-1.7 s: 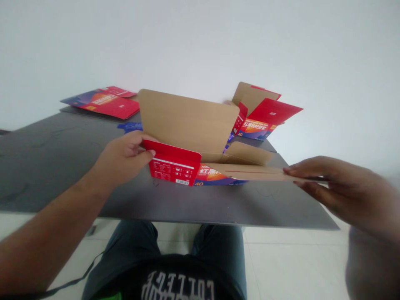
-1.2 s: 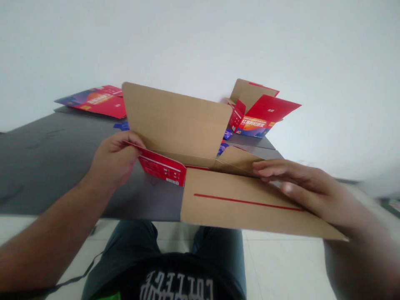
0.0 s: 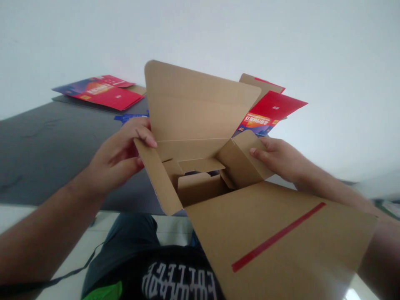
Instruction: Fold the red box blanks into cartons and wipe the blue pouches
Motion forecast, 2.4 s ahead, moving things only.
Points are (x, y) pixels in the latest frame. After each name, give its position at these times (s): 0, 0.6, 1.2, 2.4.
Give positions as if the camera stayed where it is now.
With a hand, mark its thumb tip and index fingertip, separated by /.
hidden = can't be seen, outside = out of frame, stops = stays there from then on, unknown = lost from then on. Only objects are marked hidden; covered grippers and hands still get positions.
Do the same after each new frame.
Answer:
left hand: (153, 160)/(153, 151) (153, 194)/(168, 173) (171, 182)/(178, 186) (166, 182)/(176, 192)
right hand: (248, 149)/(245, 151) (251, 148)/(248, 151) (253, 151)/(246, 151) (248, 153)/(247, 127)

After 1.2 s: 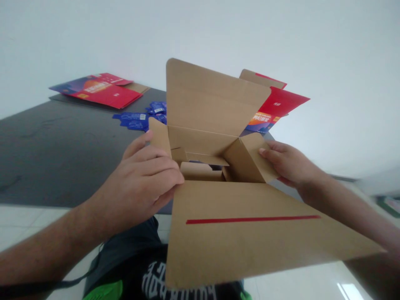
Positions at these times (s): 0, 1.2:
right hand: (256, 149)/(249, 150) (250, 152)/(250, 125)

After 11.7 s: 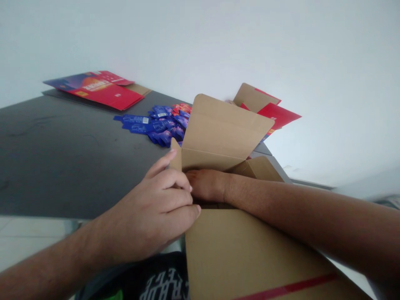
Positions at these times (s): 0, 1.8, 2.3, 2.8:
red printed cardboard box: (228, 196) (229, 199) (226, 197) (218, 195)
left hand: (193, 209)/(197, 214) (192, 212)/(196, 214) (190, 210)/(194, 214) (184, 205)/(195, 214)

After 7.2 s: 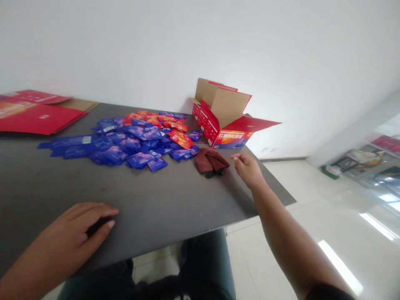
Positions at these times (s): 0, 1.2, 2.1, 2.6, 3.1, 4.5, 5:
red printed box blank: (33, 111) (33, 111) (33, 111) (12, 108) (0, 106) hidden hidden
right hand: (232, 156)/(229, 159) (159, 175)/(155, 177) stops

